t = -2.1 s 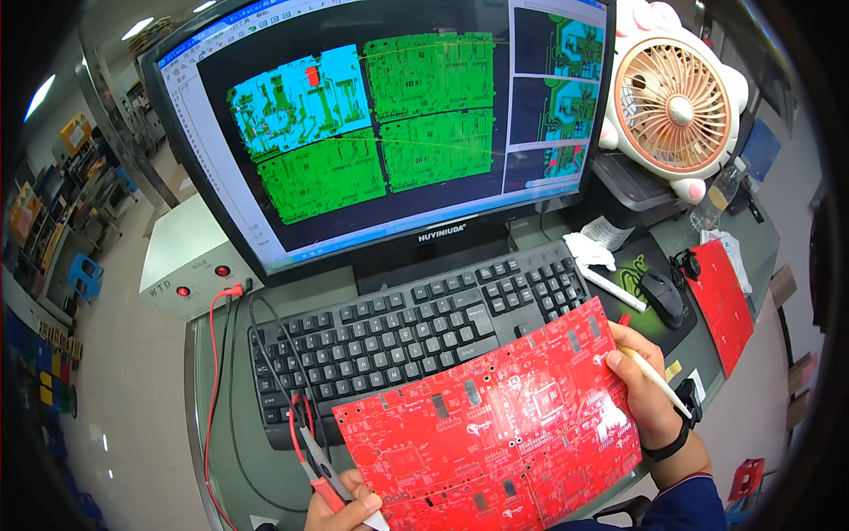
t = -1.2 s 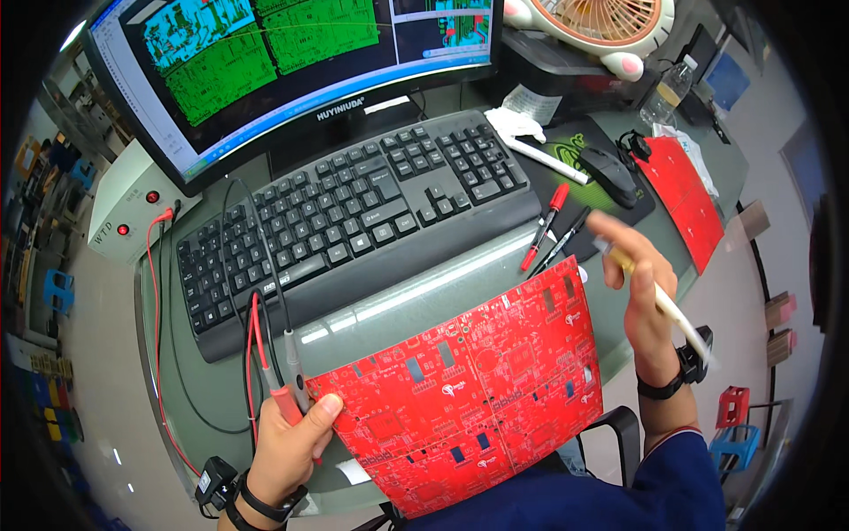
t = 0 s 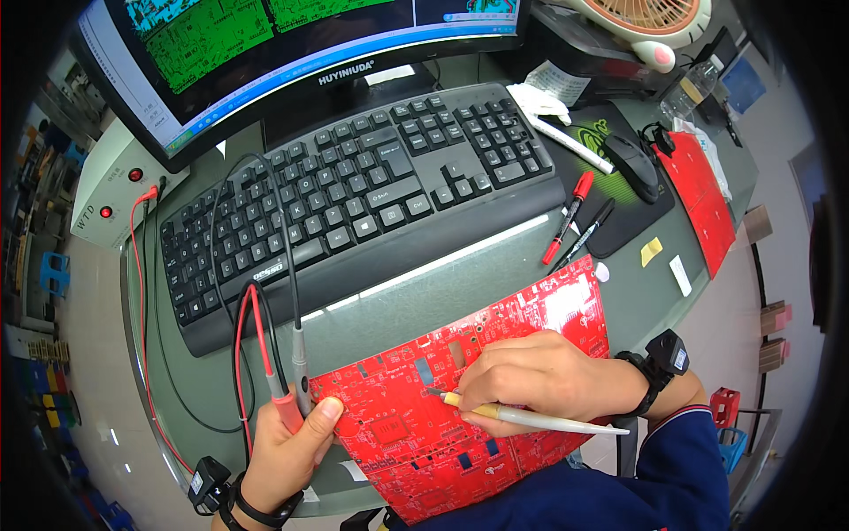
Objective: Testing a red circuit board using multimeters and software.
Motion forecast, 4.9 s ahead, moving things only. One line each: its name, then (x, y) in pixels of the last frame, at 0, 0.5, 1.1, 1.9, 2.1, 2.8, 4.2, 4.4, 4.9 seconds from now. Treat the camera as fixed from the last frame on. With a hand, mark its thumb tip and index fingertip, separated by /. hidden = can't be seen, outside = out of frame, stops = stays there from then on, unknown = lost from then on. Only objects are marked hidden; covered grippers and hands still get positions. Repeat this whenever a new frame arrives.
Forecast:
red circuit board panel: (468, 392) (472, 392) (470, 394) (472, 393) (476, 398) (503, 422) (468, 376) (471, 363) (457, 369)
cream-handled scalpel: (528, 417) (529, 420) (526, 421) (511, 426) (571, 421) (601, 504) (736, 440) (748, 412) (747, 410)
red and grey test probes with leads: (291, 402) (292, 400) (294, 401) (294, 397) (294, 389) (276, 368) hidden hidden hidden
small white paper label: hidden hidden hidden hidden (594, 325) hidden (683, 300) (684, 299) (679, 331)
left hand: (335, 403)/(334, 408) (334, 399)/(337, 407) (329, 394)/(341, 421) (330, 392)/(340, 411) (335, 391)/(332, 413) (305, 357)/(321, 375) (413, 496)/(395, 456) (412, 489)/(395, 452) (395, 485)/(385, 449)
right hand: (472, 413)/(479, 402) (479, 424)/(480, 411) (481, 419)/(477, 405) (489, 428)/(461, 418) (523, 432)/(510, 417) (561, 464)/(542, 469) (634, 368)/(687, 339) (647, 346)/(695, 320) (673, 344)/(690, 323)

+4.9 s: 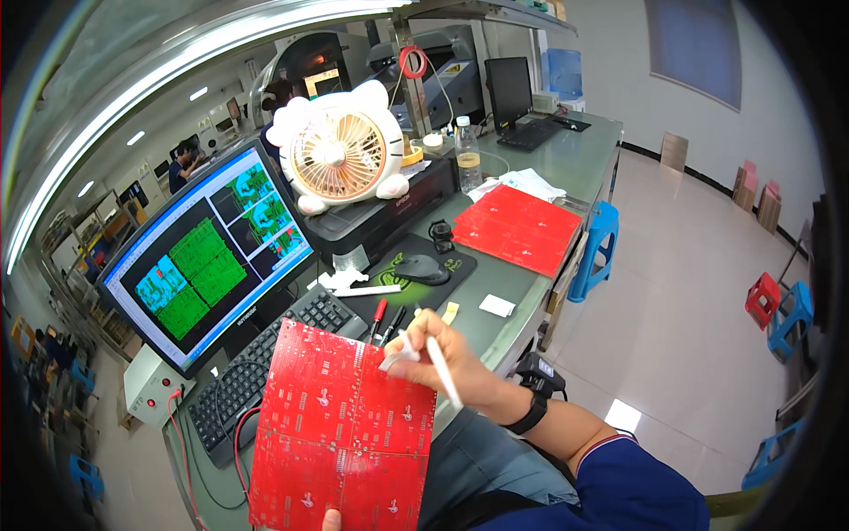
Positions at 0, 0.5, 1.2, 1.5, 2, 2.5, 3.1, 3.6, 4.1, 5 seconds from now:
red circuit board panel: (342, 438) (179, 472) (176, 485) (175, 490) (179, 477) (186, 465) (184, 426) (179, 415) (196, 403) (328, 461)
red circuit board panel: (516, 228) (516, 228) (516, 228) (516, 228) (516, 228) (516, 228) (516, 228) (513, 233) (521, 236) (450, 308)
cream-handled scalpel: (439, 362) (489, 278) (275, 451) (286, 440) (361, 315) (337, 347) (347, 363) stops
red and grey test probes with leads: hidden (286, 452) (296, 462) (315, 447) (388, 316) (392, 298) stops
small white paper label: (397, 354) (480, 291) stops
left hand: (331, 515)/(324, 497) outside/(191, 521) unknown
right hand: (395, 363)/(417, 344) (479, 282)/(489, 265) (279, 449)/(276, 445) (288, 434)/(286, 429) (358, 309)/(359, 307) (366, 323)/(362, 313) (541, 224)/(546, 217) (565, 225)/(583, 219) (576, 228)/(582, 235) (512, 233)/(508, 239)

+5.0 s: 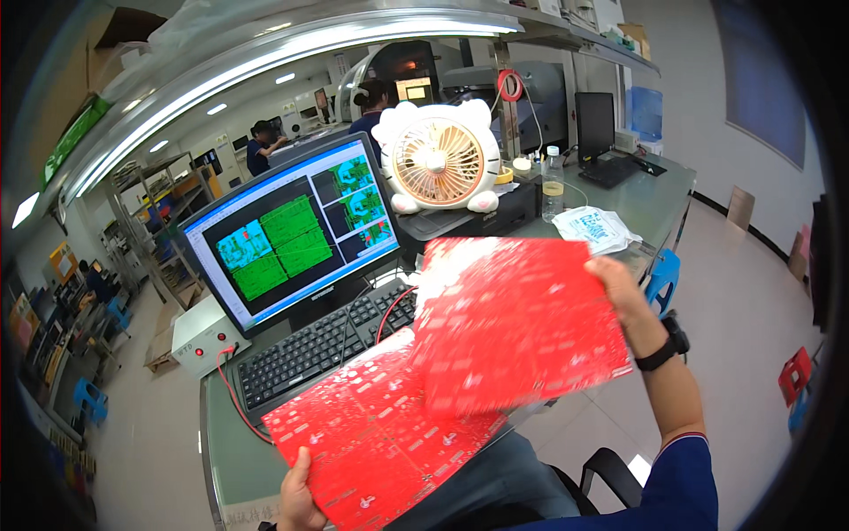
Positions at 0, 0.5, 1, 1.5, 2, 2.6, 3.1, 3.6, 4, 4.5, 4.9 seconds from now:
red circuit board panel: (371, 441) (354, 386) hidden hidden hidden hidden hidden hidden hidden hidden hidden
red circuit board panel: (520, 323) (428, 431) (323, 412) (264, 407) (267, 407) (270, 409) (267, 407) (249, 388) (259, 380) (291, 396) (391, 426)
small white paper label: (549, 309) (549, 309) (549, 309) (540, 317) (544, 316) (553, 323) (546, 305) (625, 340) hidden hidden hidden
small white paper label: (561, 328) (561, 328) (561, 328) (561, 328) (561, 328) (563, 332) (549, 306) (627, 340) hidden hidden hidden
left hand: (300, 451)/(335, 445) (338, 474)/(360, 459) (261, 497)/(280, 482) (222, 503)/(234, 488) (219, 499)/(230, 483) (221, 497)/(230, 480) (223, 498)/(231, 480) (211, 494)/(222, 477) (224, 483)/(226, 465) (243, 488)/(239, 468) (311, 482)/(327, 466)
right hand: (588, 263)/(583, 268) (455, 334)/(455, 338) (559, 316)/(566, 309) (545, 332)/(541, 317) (549, 316)/(545, 309) (559, 340)/(551, 326) (545, 303)/(546, 301) (627, 338)/(618, 342) (572, 391)/(564, 388) (568, 387)/(566, 385) (609, 345)/(584, 352)

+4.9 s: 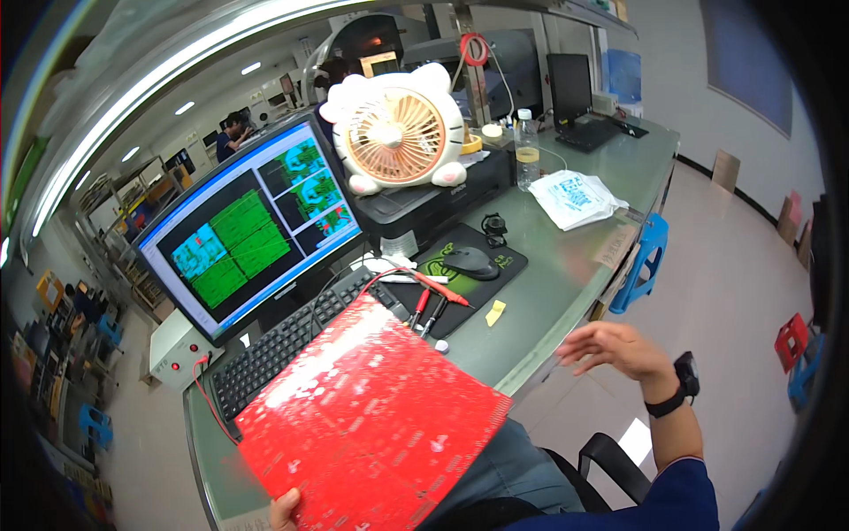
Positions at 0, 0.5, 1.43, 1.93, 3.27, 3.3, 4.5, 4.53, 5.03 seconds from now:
red circuit board panel: hidden (329, 501) (367, 454) (343, 453) (193, 516) (186, 524) hidden hidden hidden
red circuit board panel: (371, 425) (400, 451) (430, 376) (399, 367) (212, 448) (203, 460) hidden hidden hidden
left hand: (294, 492)/(310, 472) (328, 495)/(351, 480) outside outside outside outside unknown
right hand: (597, 331)/(570, 338) (489, 389)/(469, 383) (522, 332)/(501, 326) (480, 309)/(465, 309) (234, 381)/(240, 384) (221, 392)/(227, 396) unknown

